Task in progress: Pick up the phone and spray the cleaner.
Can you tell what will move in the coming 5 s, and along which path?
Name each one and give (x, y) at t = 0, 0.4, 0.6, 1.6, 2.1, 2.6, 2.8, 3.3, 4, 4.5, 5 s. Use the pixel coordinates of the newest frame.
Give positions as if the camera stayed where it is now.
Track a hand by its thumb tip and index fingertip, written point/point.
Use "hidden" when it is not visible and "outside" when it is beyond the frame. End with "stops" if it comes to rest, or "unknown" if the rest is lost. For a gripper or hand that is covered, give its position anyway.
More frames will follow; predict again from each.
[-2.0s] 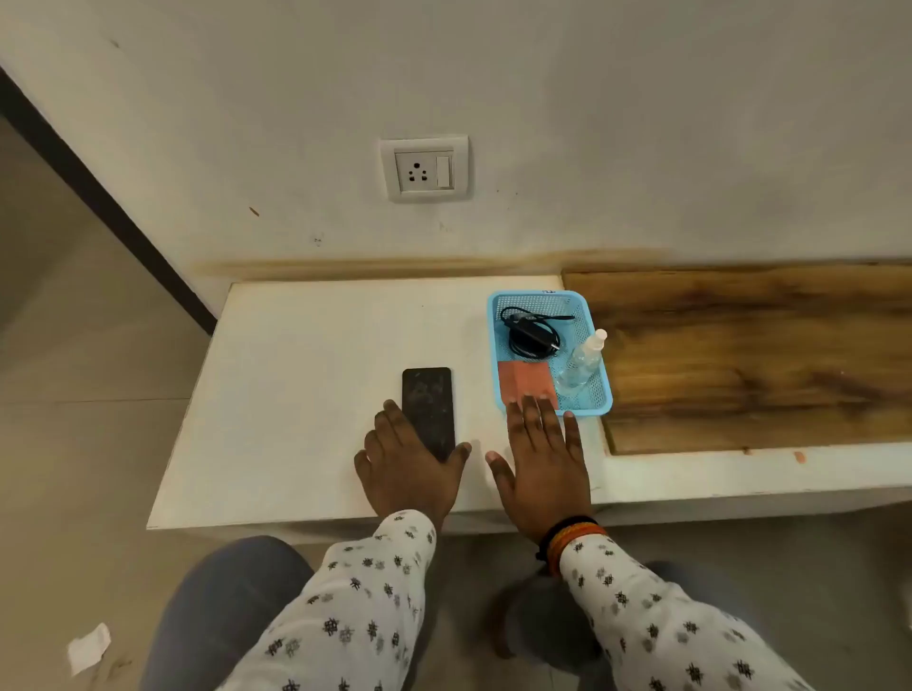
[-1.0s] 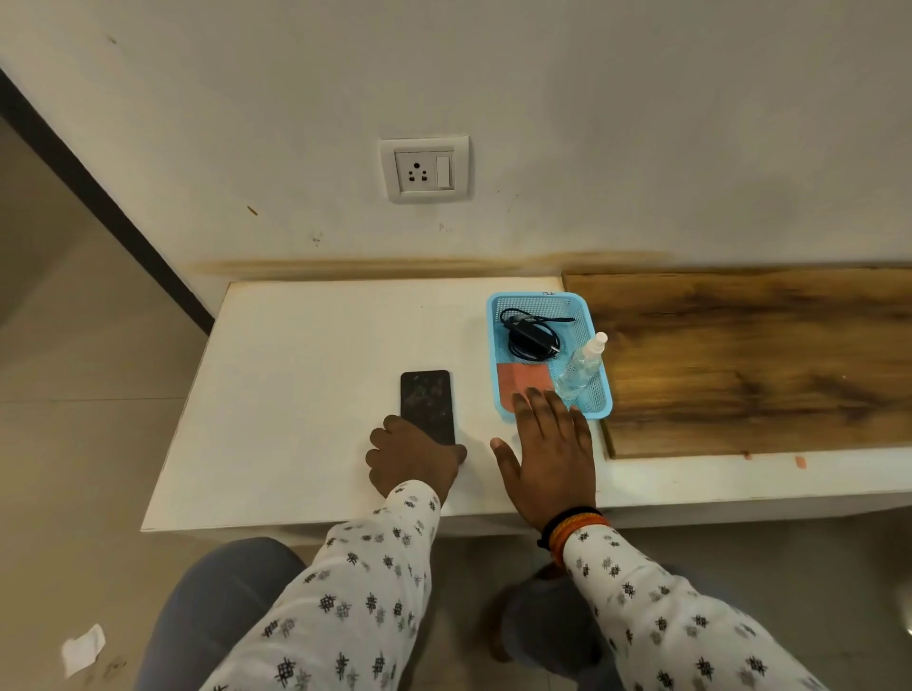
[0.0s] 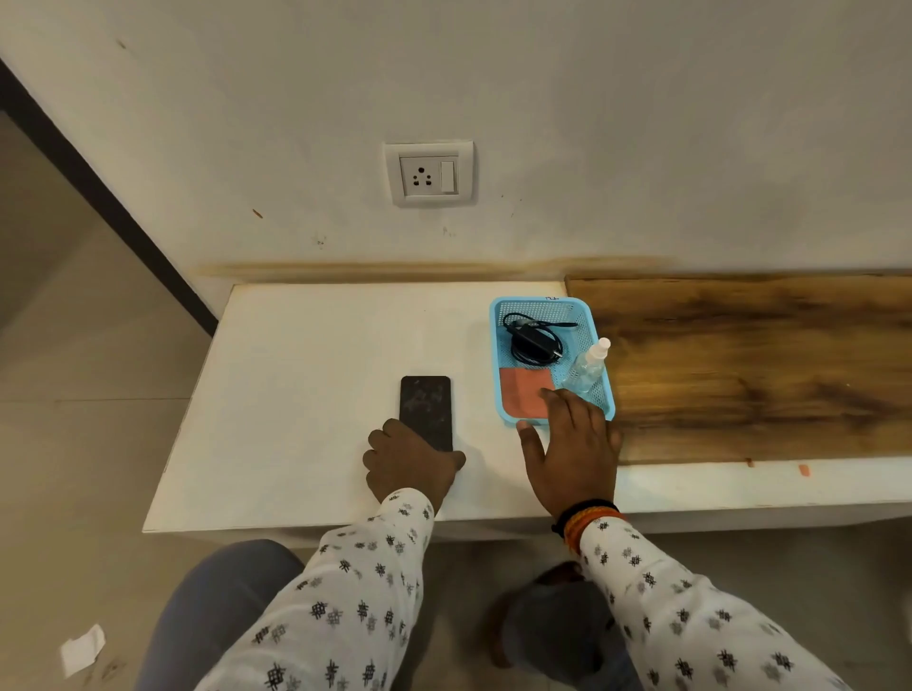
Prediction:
black smartphone: (426, 420) (416, 413) (433, 394) (455, 376) (451, 368) (452, 367) (450, 370) (450, 373) (448, 376) (452, 377) (443, 380)
clear spray bottle: (586, 370) (586, 370) (586, 370) (586, 370) (586, 370) (587, 370) (586, 370) (592, 369) (599, 364) (593, 377) (565, 415)
left hand: (458, 452)/(398, 435) (454, 443)/(395, 422) (476, 432)/(426, 398) (419, 362)/(471, 363) (422, 357)/(472, 358) (419, 356)/(471, 357) (430, 357)/(471, 356) (446, 381)/(466, 360) (419, 360)/(470, 365) (418, 356)/(472, 363) (403, 362)/(461, 368)
right hand: (524, 423)/(550, 396) (495, 428)/(507, 397) (482, 407)/(486, 377) (493, 381)/(469, 367) (580, 388)/(609, 379) (565, 378)/(600, 362) (563, 378)/(592, 366) (569, 376)/(599, 361) (578, 370)/(601, 356) (582, 373)/(603, 337) (571, 379)/(588, 303)

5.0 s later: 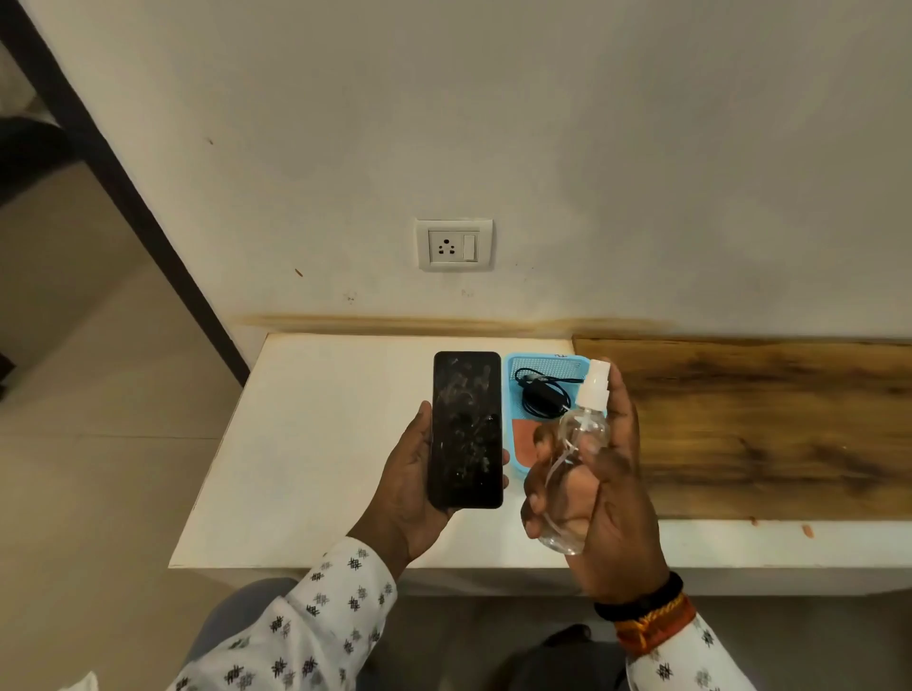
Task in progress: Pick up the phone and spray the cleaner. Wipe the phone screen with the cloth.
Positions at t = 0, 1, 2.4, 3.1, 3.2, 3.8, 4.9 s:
black smartphone: (466, 429) (459, 419) (449, 414) (420, 412) (418, 411) (414, 411) (431, 403)
clear spray bottle: (577, 463) (504, 454) (514, 497) (505, 447) (492, 445) (475, 428) (479, 427)
left hand: (430, 411)/(481, 418) (416, 406)/(464, 408) (413, 403)/(464, 406) (382, 405)/(434, 401) (380, 405)/(428, 401) (376, 404)/(424, 402) (390, 396)/(443, 394)
right hand: (582, 432)/(595, 367) (475, 432)/(499, 358) (478, 473)/(515, 414) (480, 446)/(499, 418) (465, 447)/(477, 421) (463, 438)/(475, 410) (541, 450)/(561, 440)

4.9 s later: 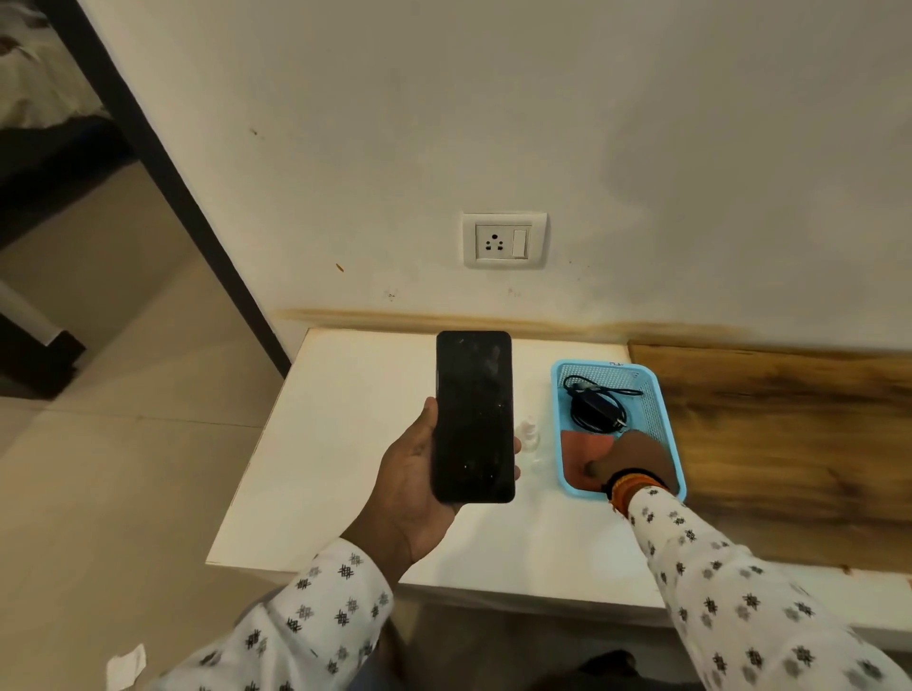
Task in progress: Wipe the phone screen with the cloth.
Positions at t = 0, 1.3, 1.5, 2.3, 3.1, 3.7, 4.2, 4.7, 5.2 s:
black smartphone: (475, 416) (497, 431) (506, 449) (512, 439) (523, 440) (518, 417) (524, 417) (511, 393) (510, 384)
orange cleaning cloth: (587, 460) (509, 449) (534, 405) (567, 371) (587, 354) (517, 404) (563, 349) (582, 451) (559, 494)
left hand: (431, 406)/(488, 407) (451, 419)/(520, 428) (462, 432)/(531, 438) (470, 423)/(536, 421) (477, 426)/(545, 423) (488, 414)/(544, 418) (491, 400)/(554, 400) (471, 381)/(547, 388) (465, 374)/(548, 382)
right hand: (591, 468)/(614, 457) (505, 489)/(501, 445) (524, 445)/(524, 403) (550, 407)/(548, 364) (576, 384)/(571, 344) (500, 436)/(485, 396) (532, 387)/(530, 347) (573, 482)/(569, 435) (547, 531)/(548, 480)

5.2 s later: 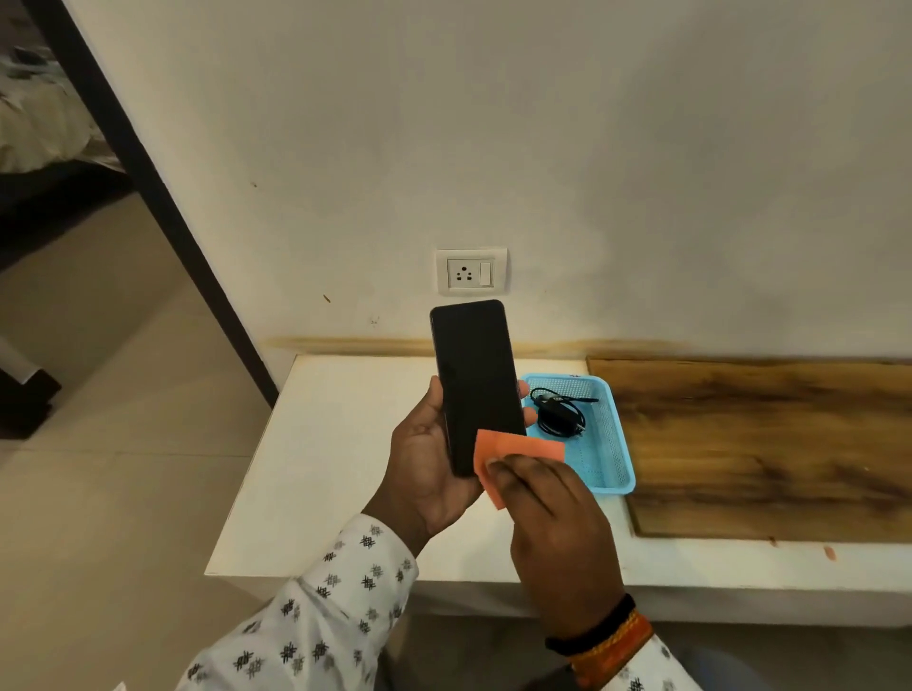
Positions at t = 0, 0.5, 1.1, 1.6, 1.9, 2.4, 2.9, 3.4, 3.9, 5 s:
black smartphone: (477, 386) (486, 395) (486, 401) (506, 412) (490, 409) (500, 408) (479, 383) (482, 389) (500, 407) (494, 385)
orange cleaning cloth: (517, 467) (511, 466) (496, 461) (517, 363) (492, 378) (538, 364) (493, 467) (532, 425) (551, 348) (501, 422)
left hand: (441, 379)/(508, 384) (445, 386)/(512, 395) (454, 392)/(517, 403) (477, 401)/(524, 405) (457, 401)/(505, 401) (466, 396)/(521, 398) (451, 376)/(524, 394) (447, 384)/(511, 384) (461, 396)/(518, 396) (463, 388)/(527, 404)
right hand: (513, 507)/(510, 461) (489, 505)/(480, 471) (502, 493)/(470, 457) (504, 403)/(495, 347) (484, 416)/(468, 370) (521, 405)/(515, 353) (494, 492)/(471, 466) (523, 454)/(514, 408) (534, 401)/(534, 340) (483, 456)/(475, 409)

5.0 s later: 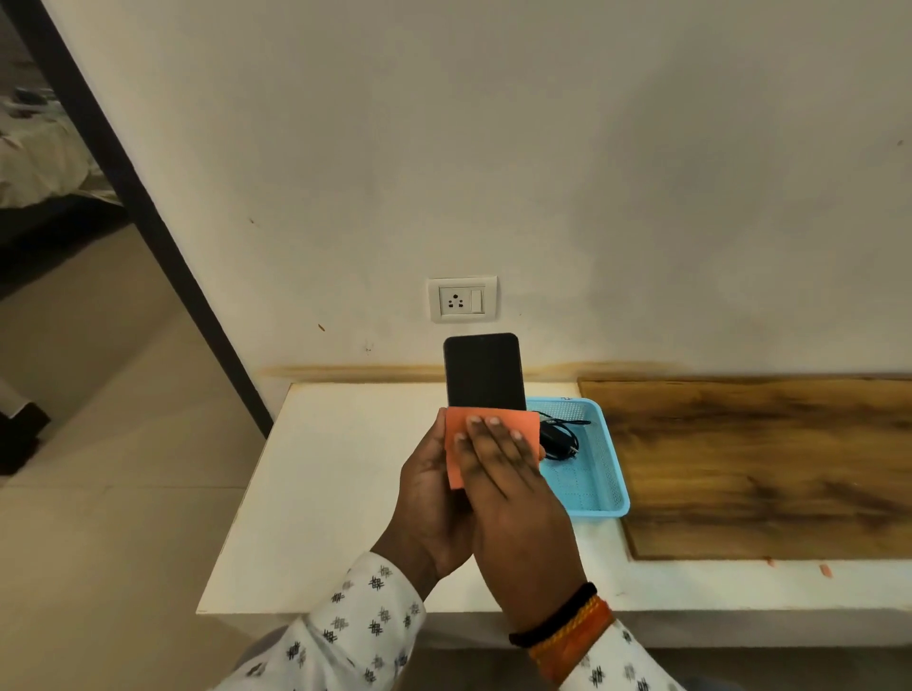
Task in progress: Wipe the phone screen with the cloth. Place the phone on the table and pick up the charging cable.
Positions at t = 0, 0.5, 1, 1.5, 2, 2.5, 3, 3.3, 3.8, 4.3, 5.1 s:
black smartphone: (486, 412) (487, 420) (467, 410) (438, 400) (421, 414) (441, 420) (442, 423) (443, 428) (445, 428) (429, 435) (416, 503)
orange cleaning cloth: (493, 449) (487, 395) (479, 483) (499, 523) (504, 558) (489, 546) stops
left hand: (455, 416)/(519, 430) (460, 413)/(506, 413) (430, 404)/(496, 412) (403, 391)/(462, 387) (393, 404)/(452, 401) (407, 410)/(469, 409) (406, 413)/(469, 413) (404, 417)/(469, 417) (406, 416)/(471, 417) (391, 424)/(446, 424) (392, 494)/(406, 498)
right hand: (476, 483)/(467, 437) (473, 448)/(464, 388) (477, 532)/(449, 484) (511, 569)/(482, 516) (508, 556)/(508, 528) (497, 539)/(504, 543) (504, 539)/(509, 532) (501, 542)/(513, 533) (498, 539)/(512, 537) (508, 574)/(525, 601) (483, 596)/(480, 603)

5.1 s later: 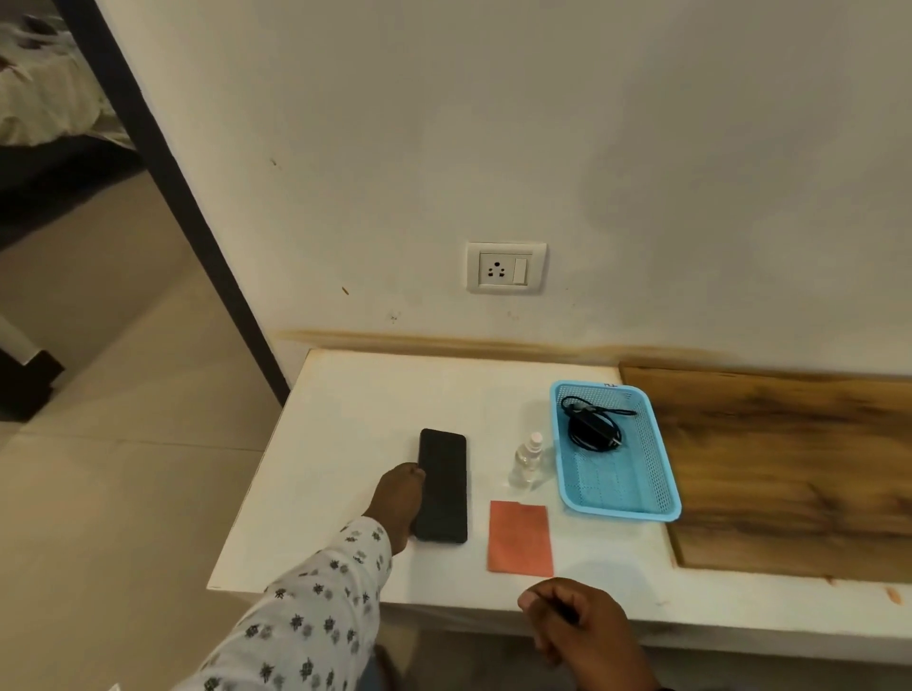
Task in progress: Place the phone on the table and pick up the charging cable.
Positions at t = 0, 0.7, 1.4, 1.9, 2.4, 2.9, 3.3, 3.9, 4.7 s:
black charger with cable: (593, 426) (593, 426) (593, 426) (595, 422) (631, 441) (567, 504) (518, 462) (514, 392) (546, 394)
left hand: (418, 475)/(433, 482) (407, 476)/(408, 484) (476, 480)/(485, 479) (508, 502)/(524, 507) (605, 416)/(572, 392) (584, 484)/(565, 456) (509, 435)/(502, 421) (509, 355)/(537, 369) (581, 418)/(545, 334)
right hand: (523, 601)/(520, 610) (559, 588)/(560, 599) (596, 428)/(604, 405) (596, 427)/(609, 422) (615, 462)/(630, 429) (579, 522)/(591, 496) (648, 471)/(626, 473) (672, 360)/(666, 347) (535, 408)/(544, 296)

